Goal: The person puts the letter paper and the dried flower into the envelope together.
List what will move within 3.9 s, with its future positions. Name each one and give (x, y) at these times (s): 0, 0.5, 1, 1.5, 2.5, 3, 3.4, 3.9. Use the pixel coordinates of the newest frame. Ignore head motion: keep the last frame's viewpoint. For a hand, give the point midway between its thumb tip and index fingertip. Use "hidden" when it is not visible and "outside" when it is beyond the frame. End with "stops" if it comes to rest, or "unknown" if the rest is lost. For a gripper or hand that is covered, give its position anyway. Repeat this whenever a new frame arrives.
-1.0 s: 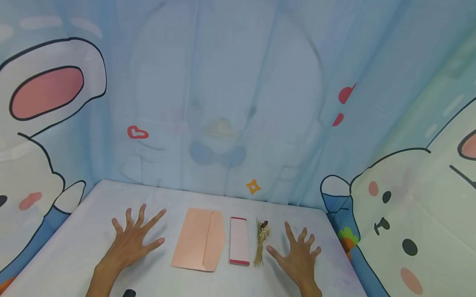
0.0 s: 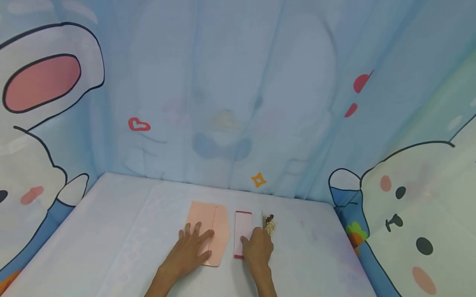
white letter paper with red edges: (242, 234) (242, 234) (226, 235) (221, 235) (216, 232) (215, 230) hidden hidden
right hand: (260, 234) (265, 230) (249, 230) (243, 231) (236, 229) (231, 229) (228, 228) (227, 229)

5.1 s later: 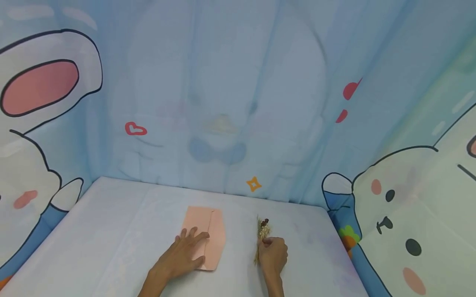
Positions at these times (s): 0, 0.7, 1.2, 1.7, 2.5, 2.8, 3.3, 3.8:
dried flower bunch: (263, 236) (263, 236) (259, 235) (250, 235) (222, 233) (218, 235) (213, 234) (209, 229)
right hand: (274, 236) (275, 238) (272, 235) (263, 234) (236, 233) (232, 235) (226, 234) (220, 233)

